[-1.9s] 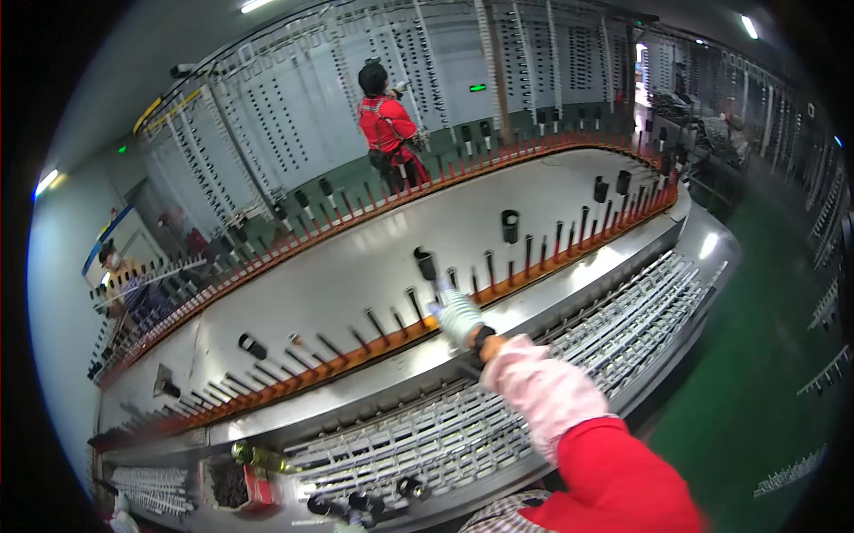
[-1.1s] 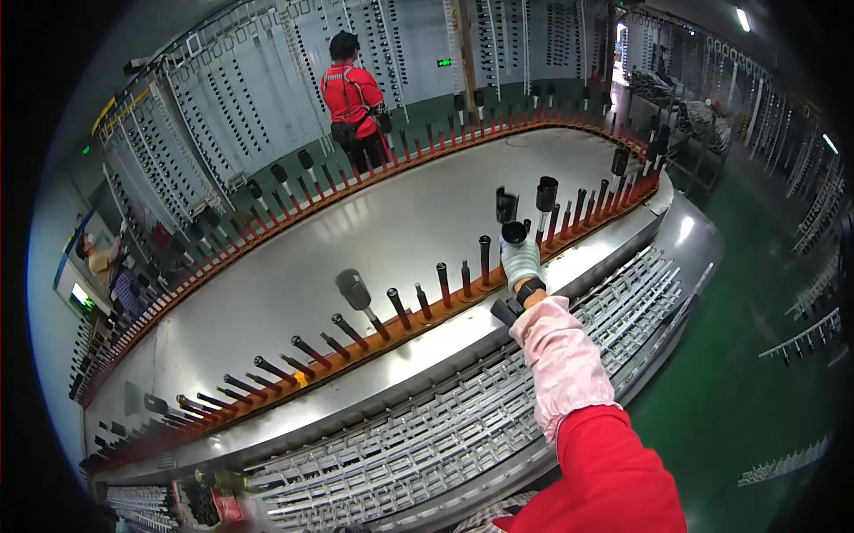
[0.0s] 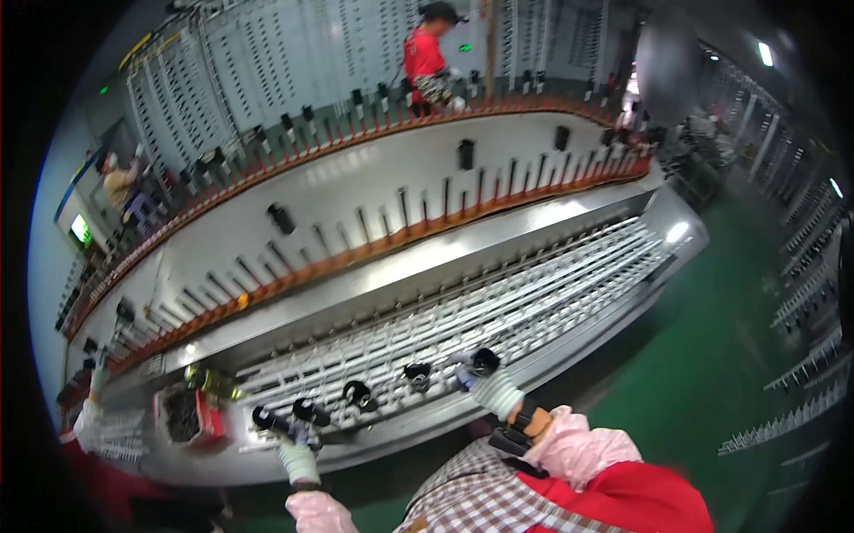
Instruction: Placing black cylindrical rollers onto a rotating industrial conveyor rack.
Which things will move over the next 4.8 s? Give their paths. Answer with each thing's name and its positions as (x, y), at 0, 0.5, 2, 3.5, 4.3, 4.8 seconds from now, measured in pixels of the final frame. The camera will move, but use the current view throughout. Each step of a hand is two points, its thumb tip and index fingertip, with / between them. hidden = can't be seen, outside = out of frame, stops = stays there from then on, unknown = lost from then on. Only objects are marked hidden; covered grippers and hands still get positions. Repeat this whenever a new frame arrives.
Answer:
black cylindrical roller: (484, 361) (469, 376) stops
black cylindrical roller: hidden hidden (562, 275) hidden (552, 335) (552, 335)
black cylindrical roller: hidden hidden (539, 249) hidden (513, 361) (513, 361)
black cylindrical roller: hidden hidden hidden (464, 163) (462, 150) (618, 297)
black cylindrical roller: hidden hidden hidden (592, 142) (626, 140) (641, 296)
black cylindrical roller: hidden hidden hidden (648, 138) (615, 128) (632, 274)
left hand: (300, 424)/(298, 427) (301, 444)/(304, 440) (414, 397)/(413, 397) (468, 186)/(455, 187) (459, 161)/(440, 166) (607, 300)/(592, 299)
right hand: (457, 368)/(449, 361) (495, 304)/(485, 299) (528, 269)/(517, 266) (593, 182)/(595, 172) (610, 142)/(608, 146) (617, 272)/(607, 273)

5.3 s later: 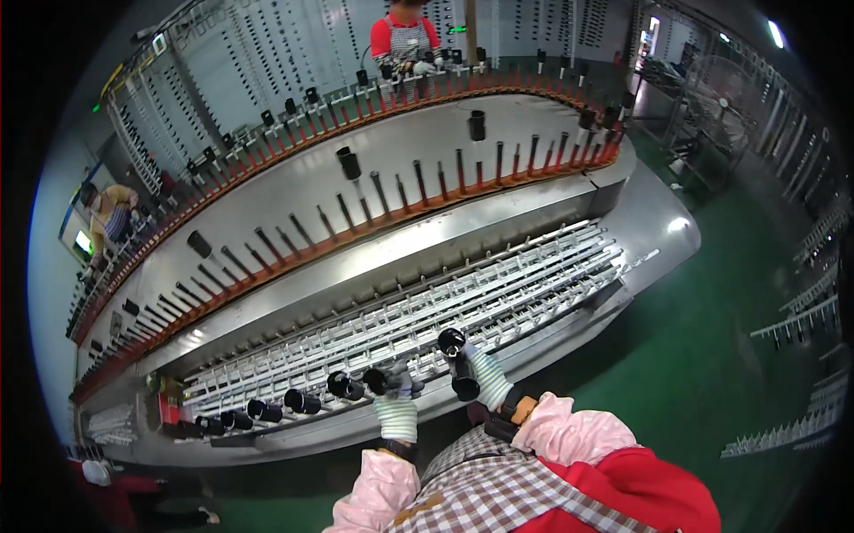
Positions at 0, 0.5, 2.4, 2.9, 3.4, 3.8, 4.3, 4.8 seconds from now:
black cylindrical roller: (379, 382) (385, 376) (361, 388) stops
black cylindrical roller: (466, 386) (490, 324) (455, 347) stops
black cylindrical roller: (452, 344) (433, 356) stops
black cylindrical roller: hidden hidden (604, 250) (570, 313) (567, 281) (564, 297) stops
black cylindrical roller: hidden hidden (584, 216) (540, 293) stops
black cylindrical roller: hidden hidden hidden hidden (604, 108) (572, 119) (578, 126) (683, 198)
black cylindrical roller: hidden hidden hidden hidden (643, 103) (643, 103) (611, 95) (675, 176)
left hand: (405, 372)/(405, 368) (405, 384)/(405, 386) (415, 376)/(413, 375) (419, 364)/(409, 366) (436, 373)/(432, 360) (429, 373)/(421, 379) (430, 377)/(423, 373) (452, 343)/(448, 346)
right hand: (465, 345)/(454, 353) (480, 353)/(479, 345) (587, 219)/(569, 215) (560, 295)/(552, 287) (580, 284)/(574, 281) (557, 144)/(562, 140) (556, 129)/(558, 131) (647, 208)/(638, 210)

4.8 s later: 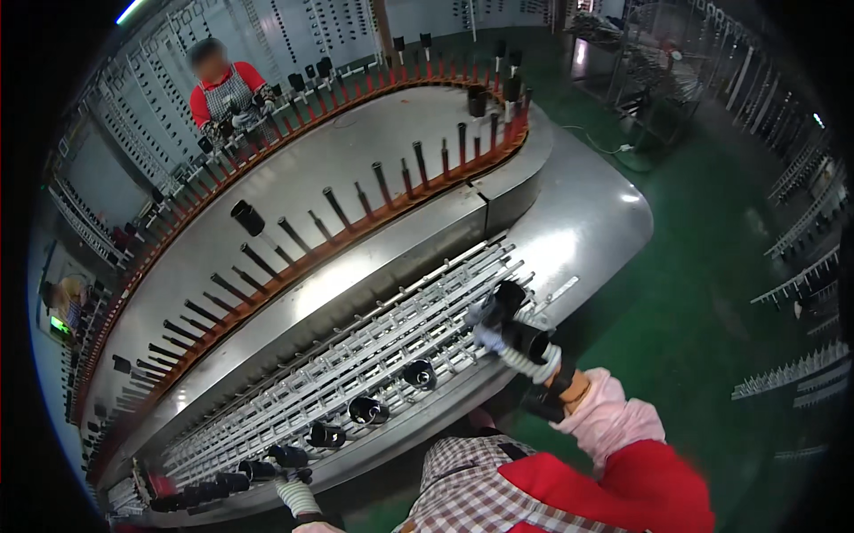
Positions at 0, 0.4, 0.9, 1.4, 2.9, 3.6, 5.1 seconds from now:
white peg rack: (320, 452) (320, 452) (360, 436) (506, 305) hidden hidden hidden
black cylindrical roller: (192, 496) (192, 496) (215, 488) hidden hidden hidden hidden
black cylindrical roller: (176, 501) (176, 501) (195, 497) hidden hidden hidden hidden
black cylindrical roller: (232, 482) (232, 482) (274, 460) hidden (813, 408) hidden hidden
black cylindrical roller: (211, 490) (211, 490) (242, 476) hidden (796, 415) (814, 414) hidden
black cylindrical roller: (258, 470) (258, 470) (313, 437) hidden hidden hidden hidden
black cylindrical roller: (326, 434) (326, 434) (398, 379) hidden hidden hidden hidden
black cylindrical roller: (288, 456) (288, 456) (352, 411) hidden hidden hidden hidden
black cylindrical roller: (419, 374) (419, 374) (514, 299) (540, 251) hidden hidden hidden
black cylindrical roller: (368, 410) (368, 410) (465, 337) (477, 305) hidden hidden hidden
black cylindrical roller: (528, 342) (583, 289) (579, 241) (636, 170) hidden hidden hidden
black cylindrical roller: (504, 301) (555, 280) (562, 261) (615, 192) hidden hidden hidden
left hand: (281, 460)/(282, 460) (307, 443)/(313, 449) (340, 455)/(330, 451) (290, 427)/(293, 420) unknown
right hand: (490, 314)/(477, 312) (535, 294)/(527, 294) (562, 270)/(560, 255) (611, 235)/(611, 234) unknown

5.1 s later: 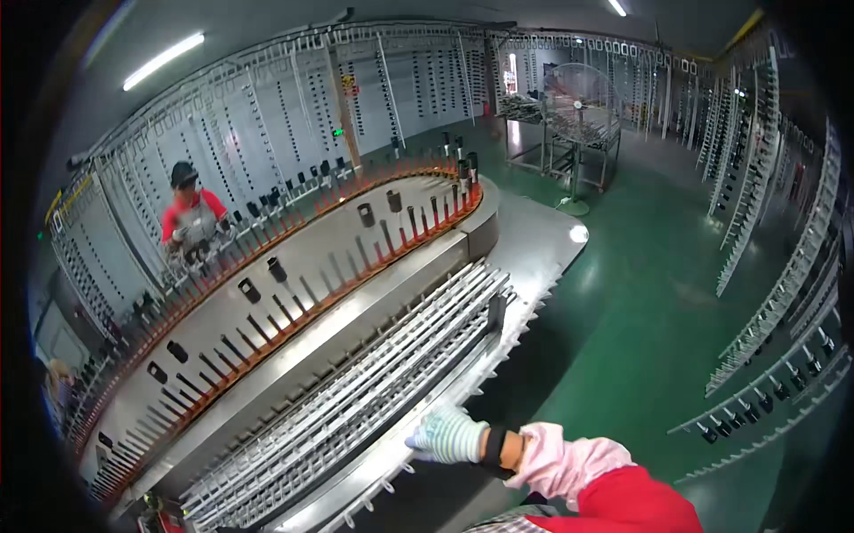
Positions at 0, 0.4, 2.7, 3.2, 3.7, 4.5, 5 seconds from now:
white peg rack: (434, 420) (308, 485) (246, 505) stops
black cylindrical roller: hidden hidden (111, 487) outside (187, 520) stops
black cylindrical roller: hidden hidden (251, 306) (192, 444) (213, 531) (210, 502) (210, 502)
black cylindrical roller: hidden hidden (235, 310) (179, 427) (202, 510) stops
left hand: outside outside/(266, 528) (122, 471)/(125, 469) (184, 525)/(189, 522) (207, 523)/(211, 524) (216, 527)/(219, 529) outside
right hand: (426, 451)/(427, 442) (402, 420)/(401, 411) (243, 318)/(247, 312) (187, 443)/(183, 432) (217, 523)/(212, 513) (219, 476)/(215, 469) (203, 348)/(208, 342)

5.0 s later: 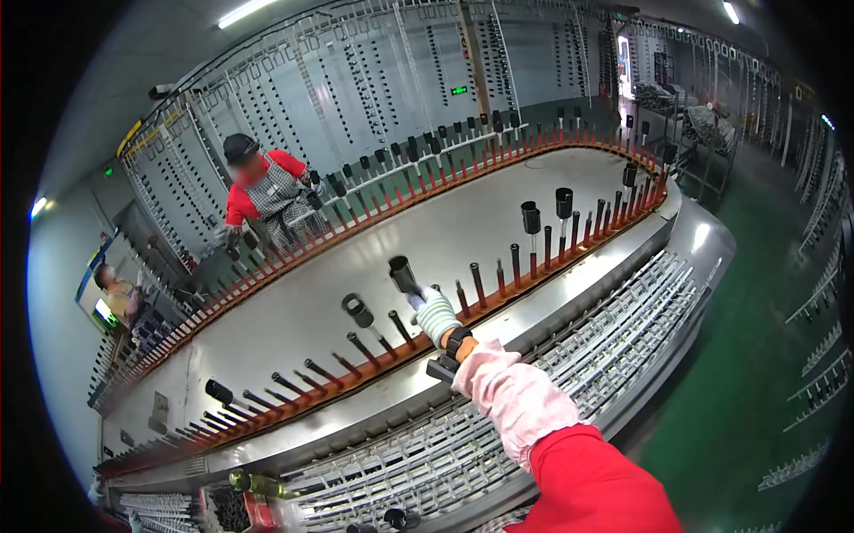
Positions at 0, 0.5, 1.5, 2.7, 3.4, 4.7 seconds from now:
black cylindrical roller: (402, 273) (546, 250) outside (603, 443) stops
black cylindrical roller: (564, 203) (529, 219) (449, 528) (572, 469) stops
black cylindrical roller: hidden hidden hidden (584, 198) (630, 212) (598, 431)
black cylindrical roller: hidden hidden hidden (674, 166) (627, 180) (578, 409)
left hand: outside outside outside (474, 497)/(470, 497) (477, 496)/(473, 507) (496, 458)/(482, 468)
right hand: (404, 300)/(408, 291) (533, 248)/(534, 244) (466, 500)/(456, 493) (578, 257)/(579, 242) (626, 203)/(625, 203) (589, 413)/(583, 410)

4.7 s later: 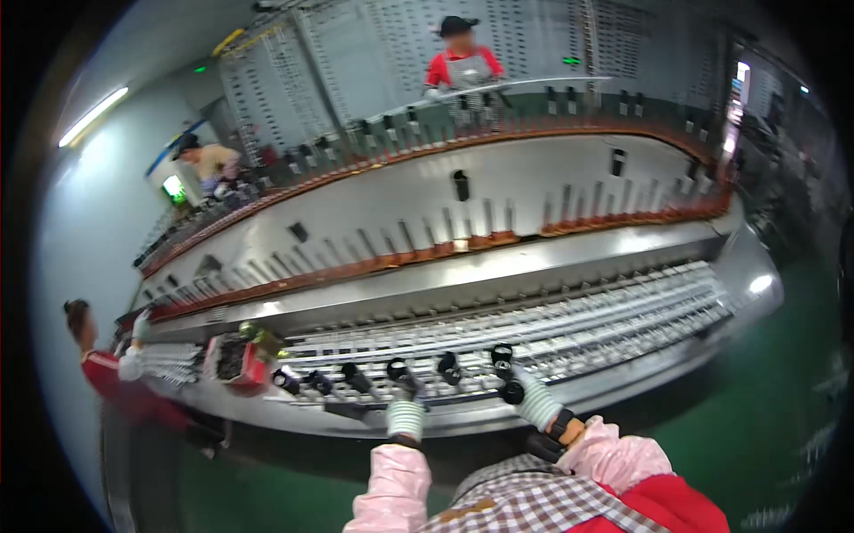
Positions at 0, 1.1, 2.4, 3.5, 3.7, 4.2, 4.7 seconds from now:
black cylindrical roller: (512, 392) (552, 330) hidden hidden (610, 312) stops
black cylindrical roller: hidden (621, 157) (543, 175) (672, 223) (655, 308) (608, 323) (596, 321)
black cylindrical roller: hidden hidden (650, 167) (712, 178) (703, 288) (641, 344) (646, 302)
black cylindrical roller: hidden hidden hidden (707, 161) (703, 244) (651, 300) (660, 294)
left hand: (423, 387)/(411, 394) (414, 386)/(413, 391) (533, 209)/(521, 204) (649, 260)/(634, 262) (651, 316)/(641, 317) (611, 333)/(607, 332) (605, 336)/(601, 337)
right hand: (514, 370)/(510, 365) (538, 357)/(534, 347) (655, 196)/(659, 188) (691, 183)/(687, 179) (677, 259)/(668, 260) (640, 322)/(637, 315) (656, 315)/(651, 309)

